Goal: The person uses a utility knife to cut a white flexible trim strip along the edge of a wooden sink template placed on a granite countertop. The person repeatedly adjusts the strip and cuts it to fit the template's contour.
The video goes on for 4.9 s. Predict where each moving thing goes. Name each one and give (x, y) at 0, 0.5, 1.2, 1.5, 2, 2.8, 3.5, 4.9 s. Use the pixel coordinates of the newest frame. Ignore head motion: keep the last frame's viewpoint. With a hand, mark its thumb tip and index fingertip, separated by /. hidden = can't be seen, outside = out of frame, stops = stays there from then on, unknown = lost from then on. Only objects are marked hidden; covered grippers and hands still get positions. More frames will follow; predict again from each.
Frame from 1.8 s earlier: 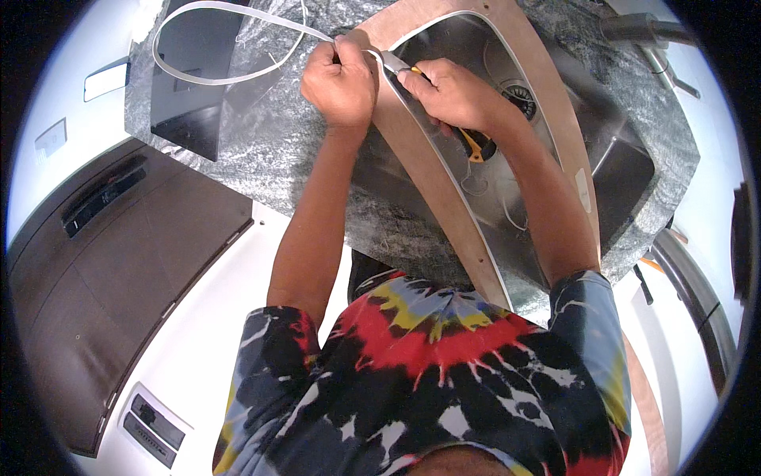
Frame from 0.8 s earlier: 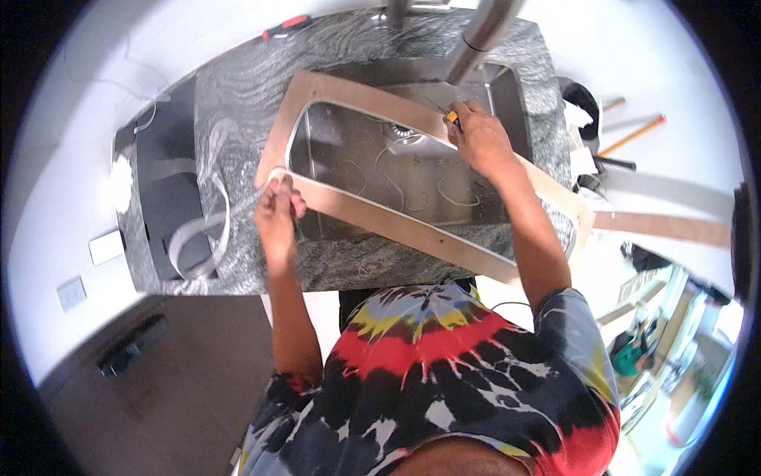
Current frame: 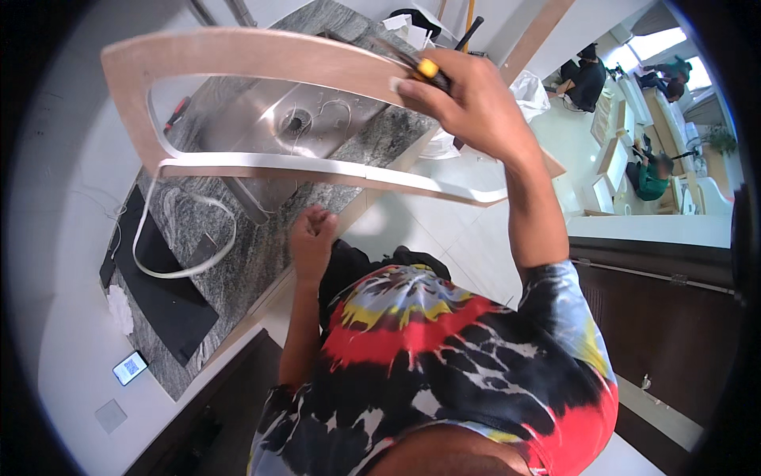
wooden template frame: (315, 62) (593, 78) (388, 120) (364, 129) (323, 169) (352, 126) stops
yellow and black utility knife: (430, 73) (583, 176) (369, 181) (370, 173) (361, 123) (356, 85) (355, 91) (358, 92)
white flexible trim strip: (145, 212) (107, 45) outside outside (362, 3) (355, 28) (349, 33) (350, 46)
left hand: (330, 217)/(320, 208) (406, 174)/(356, 148) (256, 148)/(242, 116) (264, 150)/(254, 124) (264, 130)/(251, 110) (363, 47)/(352, 45) (363, 54)/(351, 55) (354, 50)/(344, 55)
right hand: (405, 90)/(420, 83) (579, 155)/(565, 153) (370, 145)/(369, 152) (367, 149)/(364, 159) (364, 97)/(360, 102) (359, 69)/(354, 79) (356, 74)/(350, 85) (356, 75)/(352, 89)

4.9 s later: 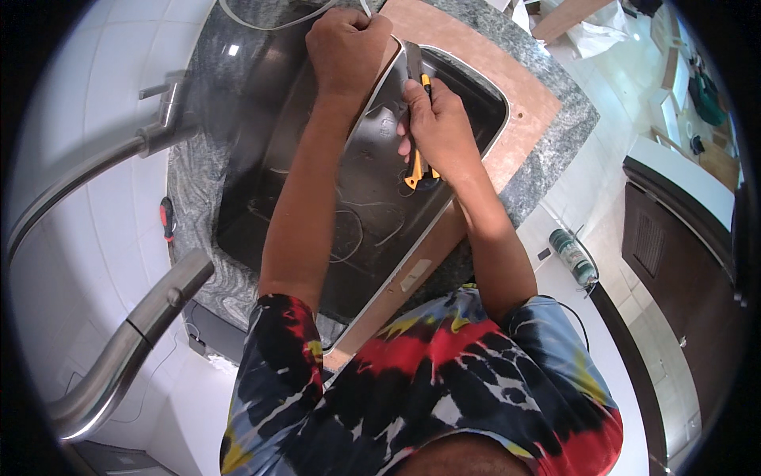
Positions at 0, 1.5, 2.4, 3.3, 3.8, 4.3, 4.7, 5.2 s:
wooden template frame: (440, 238) (440, 238) (440, 238) (440, 238) (440, 238) (440, 238) (440, 238) (444, 257)
yellow and black utility knife: (421, 117) (422, 117) (419, 108) (414, 110) (417, 129) (411, 131) (408, 136) (422, 132)
white flexible trim strip: (366, 12) (375, 24) (368, 24) (361, 26) (363, 27) (356, 33) (356, 37) (329, 22)
left hand: (379, 20)/(362, 30) (365, 11)/(356, 16) (350, 12)/(344, 22) (338, 12)/(344, 28) (337, 12)/(340, 26) (326, 16)/(330, 28) (322, 17)/(326, 28) (355, 20)/(335, 42)
right hand: (407, 85)/(405, 104) (408, 85)/(407, 106) (400, 71)/(401, 95) (394, 80)/(396, 102) (396, 96)/(398, 118) (393, 100)/(394, 121) (387, 106)/(390, 128) (400, 97)/(402, 122)

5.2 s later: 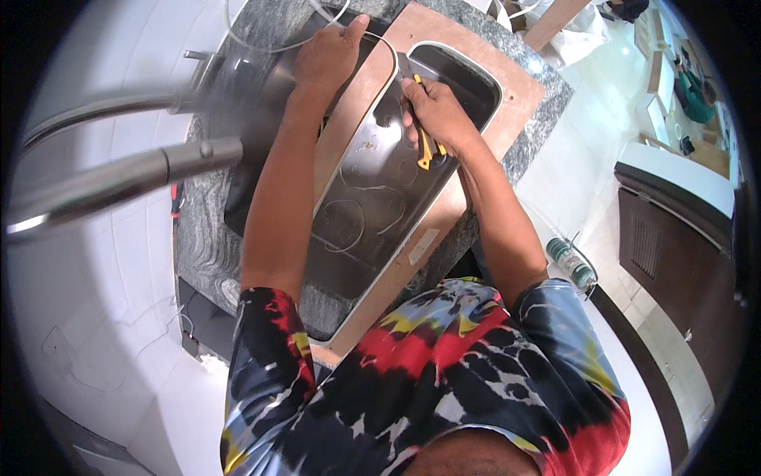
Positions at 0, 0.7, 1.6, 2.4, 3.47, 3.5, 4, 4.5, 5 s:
wooden template frame: (445, 212) (451, 220) (436, 227) stops
yellow and black utility knife: (420, 112) (409, 116) (422, 122) (425, 125) (421, 137) (420, 136) (410, 123) (412, 142) (407, 144)
white flexible trim strip: (342, 24) (371, 31) (371, 35) (370, 39) (373, 52) (372, 52) (372, 56) (371, 60) (362, 57)
left hand: (364, 21)/(346, 43) (396, 50)/(378, 53) (379, 44)/(371, 58) (378, 45)/(369, 52) (369, 45)/(361, 56) (370, 46)/(362, 57) (362, 43)/(355, 58) (360, 44)/(352, 57) (349, 44)/(347, 55)
right hand: (401, 82)/(402, 104) (400, 87)/(401, 99) (407, 96)/(410, 114) (407, 100)/(411, 118) (404, 111)/(411, 132) (403, 110)/(409, 131) (393, 97)/(396, 119) (395, 111)/(398, 132) (392, 119)/(396, 138)

